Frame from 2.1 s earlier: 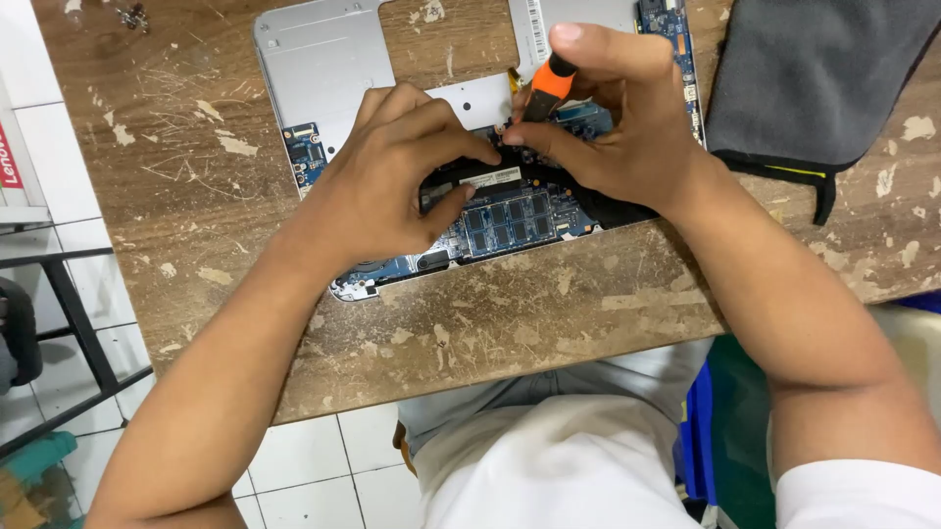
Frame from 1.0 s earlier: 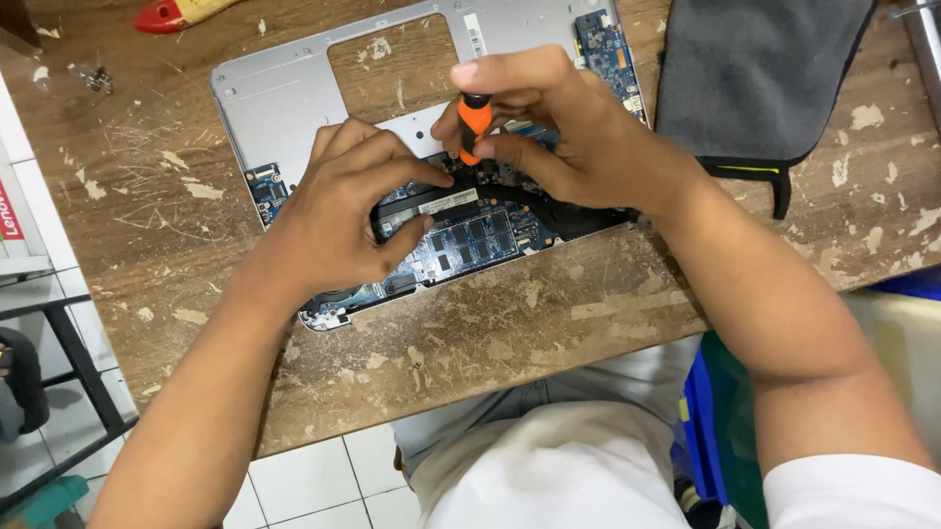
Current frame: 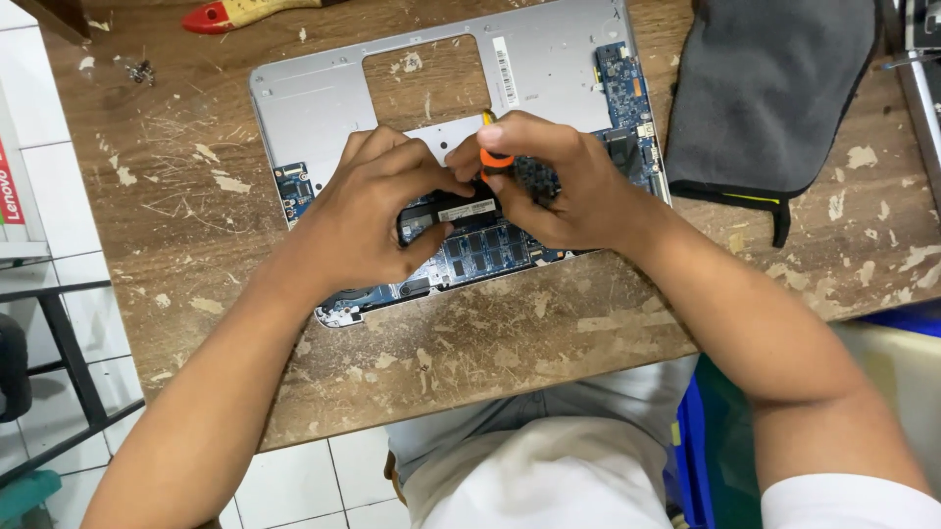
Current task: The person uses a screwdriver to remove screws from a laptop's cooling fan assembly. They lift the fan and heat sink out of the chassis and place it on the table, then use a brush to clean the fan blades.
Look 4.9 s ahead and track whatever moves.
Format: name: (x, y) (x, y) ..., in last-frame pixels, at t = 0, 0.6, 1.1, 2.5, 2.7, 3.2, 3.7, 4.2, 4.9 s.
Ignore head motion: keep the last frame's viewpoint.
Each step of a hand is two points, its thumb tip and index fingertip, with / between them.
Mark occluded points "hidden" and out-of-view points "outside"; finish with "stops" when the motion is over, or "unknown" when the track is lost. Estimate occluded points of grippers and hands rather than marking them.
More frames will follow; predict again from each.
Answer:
orange and black screwdriver: (496, 162) (501, 158) (510, 133) (503, 145) (503, 138) (493, 148) (502, 138) (499, 143) (497, 151)
left hand: (443, 237)/(469, 193) (446, 237)/(468, 194) (449, 234)/(470, 195) (451, 233)/(468, 196) (451, 231)/(469, 198) (449, 227)/(471, 199) (448, 225)/(470, 201) (470, 238)/(469, 195) (460, 234)/(464, 195)
right hand: (491, 180)/(485, 137) (500, 179)/(489, 134) (495, 153)/(521, 77) (493, 177)/(508, 99) (493, 174)/(498, 105) (488, 180)/(481, 116) (496, 169)/(497, 100) (493, 170)/(488, 106) (475, 185)/(487, 124)

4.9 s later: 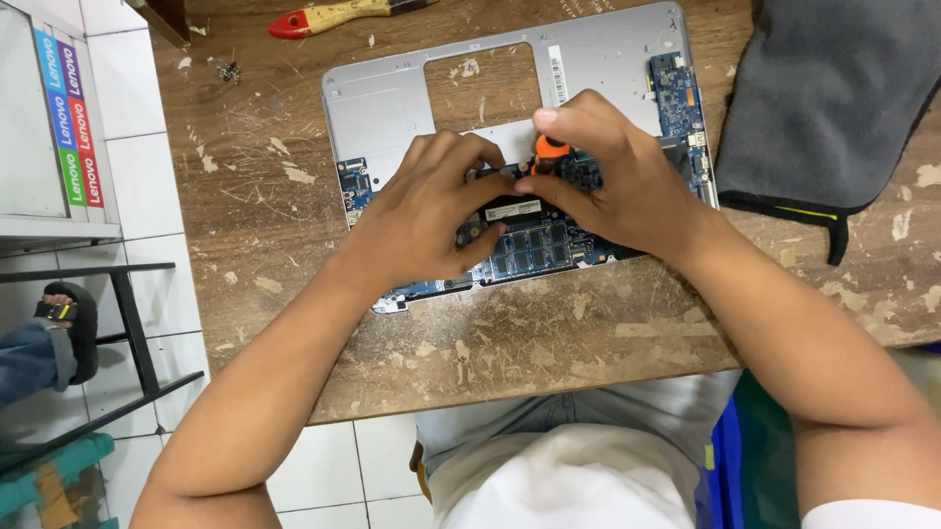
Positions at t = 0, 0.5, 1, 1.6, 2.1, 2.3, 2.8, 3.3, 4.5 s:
orange and black screwdriver: (548, 150) (551, 142) (547, 150) (542, 164) (570, 123) (577, 130) (528, 178) (509, 198) (499, 195)
left hand: (505, 230)/(511, 193) (500, 229)/(522, 171) (498, 230)/(518, 182) (496, 232)/(516, 186) (491, 230)/(519, 177) (475, 238)/(520, 150) (467, 238)/(515, 163) (468, 227)/(512, 169) (472, 223)/(510, 147)
right hand: (523, 183)/(543, 124) (552, 168)/(547, 105) (551, 168)/(538, 123) (534, 181)/(527, 145) (548, 145)/(585, 73) (551, 163)/(618, 69) (517, 203)/(549, 138) (498, 230)/(519, 169) (493, 220)/(501, 170)

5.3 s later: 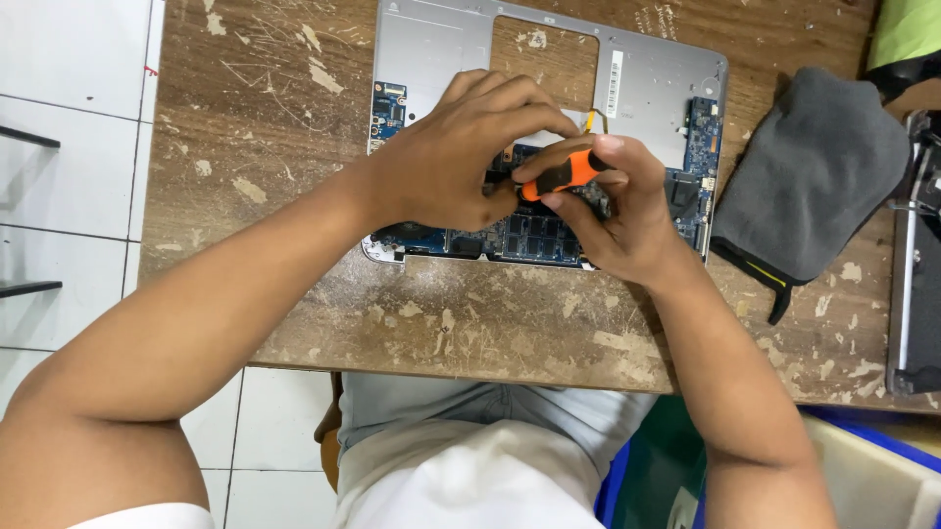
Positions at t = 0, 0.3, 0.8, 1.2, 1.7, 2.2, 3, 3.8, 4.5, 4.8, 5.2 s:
orange and black screwdriver: (566, 173) (573, 157) (582, 166) (553, 167) (545, 183) (544, 189) (615, 131) (596, 139) (598, 123) (579, 121) (582, 155)
left hand: (513, 191)/(574, 143) (512, 161)/(591, 103) (576, 184)/(608, 140) (571, 176)/(592, 143) (582, 197)/(585, 167) (584, 200)/(582, 171) (540, 136)/(581, 87) (546, 155)/(590, 88) (613, 132)/(629, 120) (597, 124)/(617, 109) (627, 162)/(620, 144)
right hand: (547, 193)/(596, 144) (546, 183)/(612, 123) (541, 200)/(639, 101) (555, 191)/(534, 150) (539, 187)/(542, 189) (527, 198)/(537, 195) (559, 152)/(564, 134) (537, 156)/(547, 144) (546, 149)/(551, 155) (544, 159)/(538, 166) (556, 129)/(566, 135)

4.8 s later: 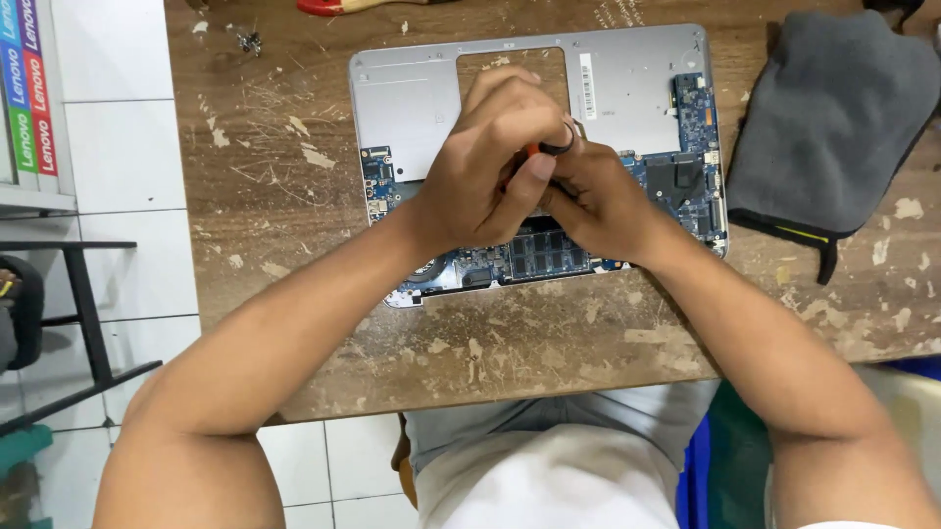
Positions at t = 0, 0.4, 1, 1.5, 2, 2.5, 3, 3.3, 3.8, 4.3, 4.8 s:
orange and black screwdriver: (541, 147) (548, 181) (529, 158) (524, 160) (521, 151) (518, 139) (520, 143) (523, 161) (521, 161) (521, 160) (522, 149)
left hand: (546, 157)/(566, 137) (591, 179)/(577, 167) (536, 160)/(547, 142) (542, 163)/(551, 133) (549, 151)/(552, 117) (531, 143)/(539, 115) (521, 141)/(541, 113) (558, 167)/(542, 131) (556, 159)/(545, 133) (553, 158)/(544, 132) (549, 152)/(544, 120)
right hand: (524, 183)/(521, 190) (519, 162)/(535, 160) (518, 180)/(477, 160) (511, 183)/(512, 171) (511, 182)/(490, 164) (518, 170)/(484, 157) (515, 173)/(494, 161) (514, 176)/(500, 145) (518, 178)/(494, 145) (523, 181)/(516, 183) (527, 172)/(502, 176)

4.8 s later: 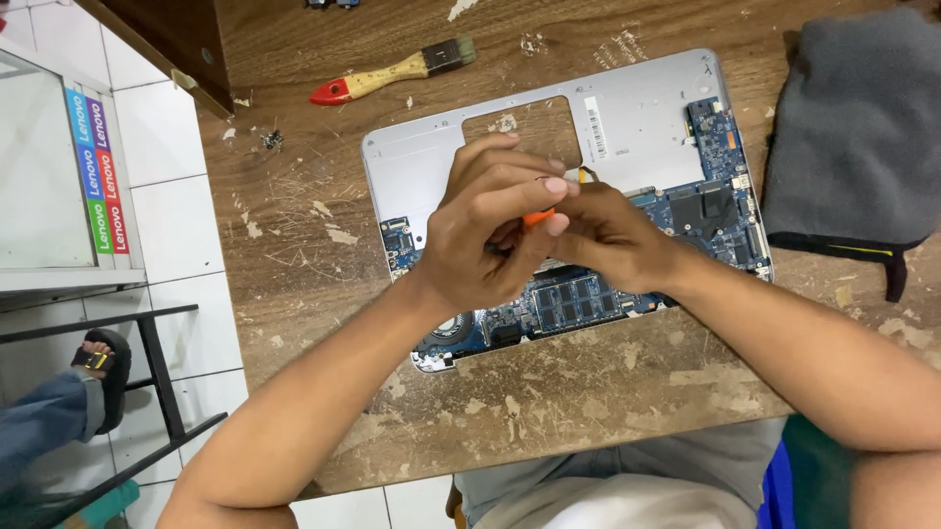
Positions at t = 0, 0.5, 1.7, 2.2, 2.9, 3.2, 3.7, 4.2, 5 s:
left hand: (563, 222)/(554, 197) (528, 214)/(552, 192) (555, 224)/(554, 190) (530, 218)/(560, 180) (535, 218)/(565, 172) (535, 215)/(565, 169) (538, 212)/(564, 173) (560, 233)/(572, 203) (531, 237)/(569, 194)
right hand: (545, 236)/(521, 238) (544, 229)/(521, 242) (538, 233)/(509, 223) (533, 237)/(518, 241) (527, 246)/(501, 230) (528, 241)/(499, 225) (527, 242)/(504, 224) (530, 241)/(539, 224) (514, 252)/(501, 219)

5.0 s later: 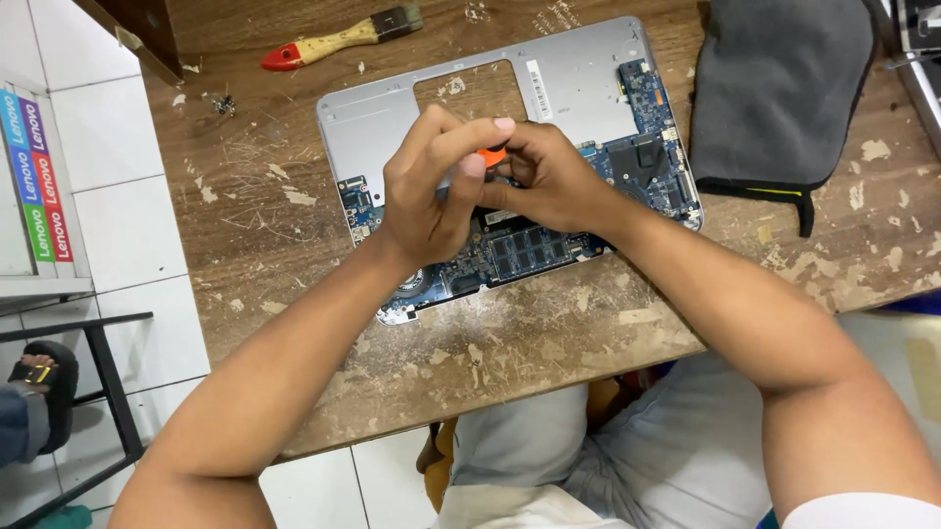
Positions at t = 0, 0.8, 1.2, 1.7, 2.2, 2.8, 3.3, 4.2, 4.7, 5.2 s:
left hand: (473, 163)/(504, 121) (475, 166)/(502, 129) (473, 172)/(503, 137) (467, 172)/(495, 133) (465, 170)/(490, 135) (485, 177)/(500, 141) (480, 167)/(493, 126) (483, 166)/(489, 119) (494, 171)/(490, 128) (492, 168)/(514, 134)
right hand: (462, 193)/(448, 160) (471, 193)/(463, 168) (469, 194)/(480, 178) (468, 195)/(465, 173) (466, 194)/(470, 180) (477, 194)/(485, 192) (480, 192)/(476, 162) (479, 190)/(464, 172) (474, 186)/(467, 176) (485, 187)/(483, 159)

